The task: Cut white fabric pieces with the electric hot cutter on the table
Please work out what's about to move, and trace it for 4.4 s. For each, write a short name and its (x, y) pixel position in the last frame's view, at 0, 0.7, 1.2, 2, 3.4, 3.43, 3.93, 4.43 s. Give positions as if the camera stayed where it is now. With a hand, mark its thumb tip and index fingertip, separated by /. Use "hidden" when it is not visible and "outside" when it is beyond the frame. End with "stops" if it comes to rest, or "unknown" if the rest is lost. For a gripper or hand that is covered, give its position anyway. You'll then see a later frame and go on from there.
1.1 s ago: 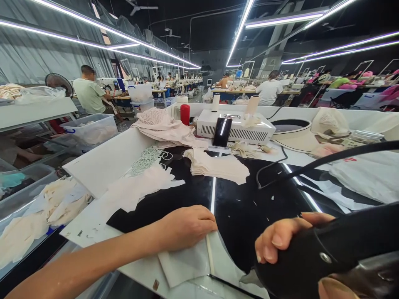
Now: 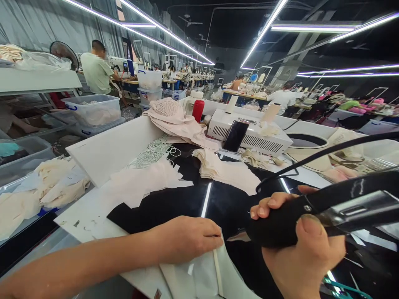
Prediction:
black electric hot cutter: (334, 212) (328, 213) (344, 227) (371, 242) outside outside outside outside
white fabric piece: (206, 272) (203, 274) (202, 275) (212, 276) (198, 252) stops
left hand: (212, 240)/(220, 246) (211, 244)/(219, 248) (211, 243)/(217, 247) (214, 262)/(219, 265) (228, 287)/(240, 286) (227, 285)/(239, 286) (225, 286)/(237, 286) (225, 280)/(239, 283)
right hand: (293, 207)/(301, 189) (286, 207)/(296, 193) (298, 218)/(305, 202) (315, 236)/(311, 210) outside/(378, 266) outside/(378, 266) (347, 278)/(352, 247) (345, 271)/(339, 237)

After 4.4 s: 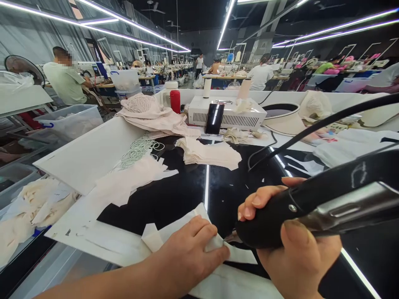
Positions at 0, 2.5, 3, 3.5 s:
white fabric piece: (190, 231) (184, 170) (189, 166) (208, 152)
left hand: (216, 248)/(227, 247) (187, 167)/(180, 180) (189, 142)/(178, 157) (194, 139)/(189, 141)

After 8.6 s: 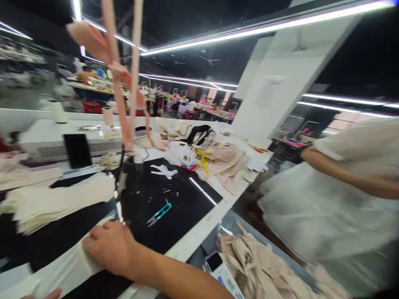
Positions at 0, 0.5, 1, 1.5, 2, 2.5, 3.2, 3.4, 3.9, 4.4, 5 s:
black electric hot cutter: (128, 189) (128, 189) (128, 189) (121, 189) (63, 233) (52, 240) (45, 248) (46, 251) (45, 255) stops
white fabric piece: (62, 270) (49, 297) (42, 295) (46, 292) (53, 292) (56, 290) (55, 292) (58, 290) (59, 291) stops
right hand: (90, 247)/(94, 250) (114, 241)/(83, 252) (163, 213)/(184, 183) (134, 197)/(145, 184) (117, 237)/(127, 203) (112, 242)/(122, 208) (110, 248)/(120, 211) (110, 250)/(120, 212) stops

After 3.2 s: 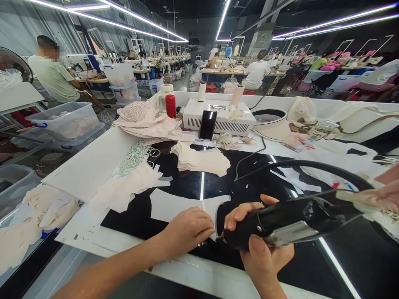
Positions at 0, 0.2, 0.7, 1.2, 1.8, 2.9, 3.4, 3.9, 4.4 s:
black electric hot cutter: (287, 223) (289, 228) (289, 232) (290, 235) (289, 234) (286, 233) (278, 229) stops
left hand: (216, 231)/(215, 236) (215, 235)/(213, 234) (211, 230)/(216, 236) (214, 234)/(212, 238) (215, 235)/(213, 236) (211, 242)/(210, 239) stops

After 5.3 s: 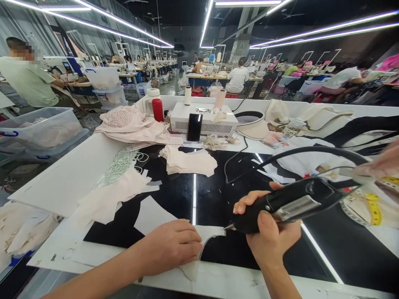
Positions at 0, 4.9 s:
black electric hot cutter: (290, 204) (252, 188)
right hand: (257, 204)/(270, 186) (230, 197)/(243, 187)

